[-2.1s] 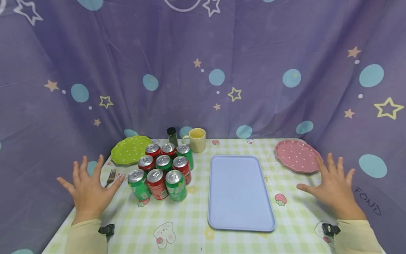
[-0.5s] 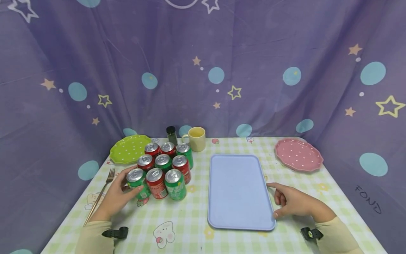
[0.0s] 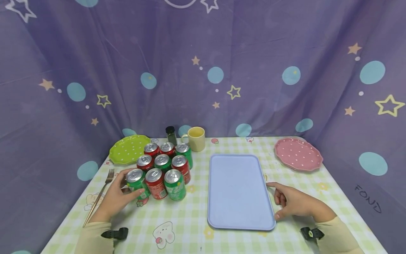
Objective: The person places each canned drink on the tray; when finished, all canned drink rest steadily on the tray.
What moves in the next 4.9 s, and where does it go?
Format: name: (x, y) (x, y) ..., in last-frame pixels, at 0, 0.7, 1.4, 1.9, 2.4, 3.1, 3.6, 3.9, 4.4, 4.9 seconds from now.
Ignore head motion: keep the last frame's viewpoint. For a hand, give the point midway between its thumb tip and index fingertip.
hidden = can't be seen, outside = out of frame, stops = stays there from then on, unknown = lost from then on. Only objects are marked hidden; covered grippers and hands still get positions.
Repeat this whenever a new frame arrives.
green soda can: (138, 183) (124, 177) (158, 163) (215, 167) (233, 163) (246, 160) (251, 159) stops
left hand: (135, 179) (118, 173) (151, 159) (212, 163) (231, 158) (244, 154) (249, 153) (250, 154) (250, 153) (235, 155)

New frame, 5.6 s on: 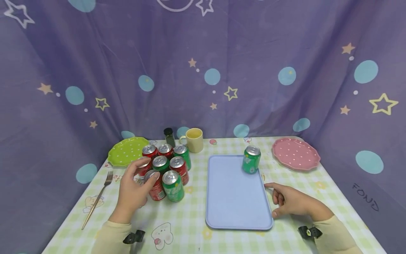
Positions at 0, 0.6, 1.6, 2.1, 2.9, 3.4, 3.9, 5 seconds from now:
red cola can: (156, 187) (156, 187) (154, 185) (144, 177) (173, 158) (207, 160) (225, 161) (234, 159)
left hand: (150, 167) (146, 174) (151, 180) (140, 173) (168, 154) (202, 155) (221, 155) (231, 153)

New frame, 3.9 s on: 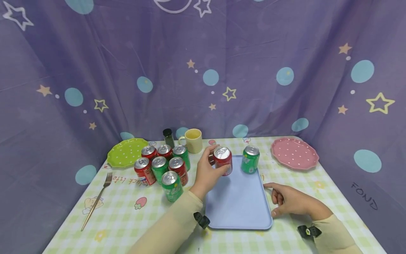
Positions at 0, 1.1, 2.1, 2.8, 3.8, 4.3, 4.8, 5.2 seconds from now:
red cola can: (223, 161) (233, 159) stops
left hand: (220, 155) (230, 153) (230, 152) (188, 162) (168, 182) (168, 182) (168, 182) (165, 181)

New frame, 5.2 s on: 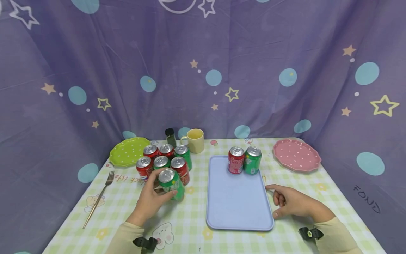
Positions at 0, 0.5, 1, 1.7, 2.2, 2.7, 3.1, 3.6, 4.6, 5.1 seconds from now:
green soda can: (172, 183) (177, 177) (201, 164) (213, 161) (218, 159) stops
left hand: (167, 180) (171, 172) (197, 160) (210, 156) (214, 153) (216, 153) (217, 154) (216, 151) (131, 161) (138, 166)

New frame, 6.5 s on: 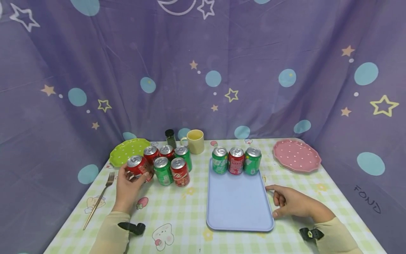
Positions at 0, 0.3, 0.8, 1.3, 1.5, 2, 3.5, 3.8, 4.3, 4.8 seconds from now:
red cola can: (140, 168) (130, 165) (133, 157) (180, 157) (202, 161) (241, 171) (256, 175) stops
left hand: (135, 167) (125, 164) (128, 157) (176, 157) (199, 161) (237, 169) (251, 171) (251, 171) (220, 164) (158, 158)

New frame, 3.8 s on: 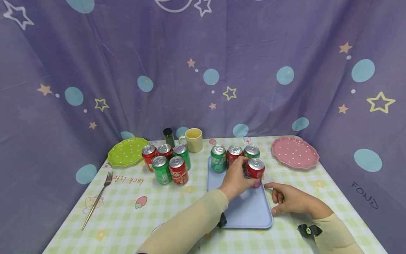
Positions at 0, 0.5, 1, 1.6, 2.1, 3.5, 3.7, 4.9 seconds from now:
green soda can: (162, 170) (162, 170) (162, 170) (162, 170) (162, 170) (176, 162) (192, 162) (235, 173)
left hand: (249, 169) (218, 162) (157, 157) (156, 165) (157, 167) (170, 161) (187, 161) (231, 169)

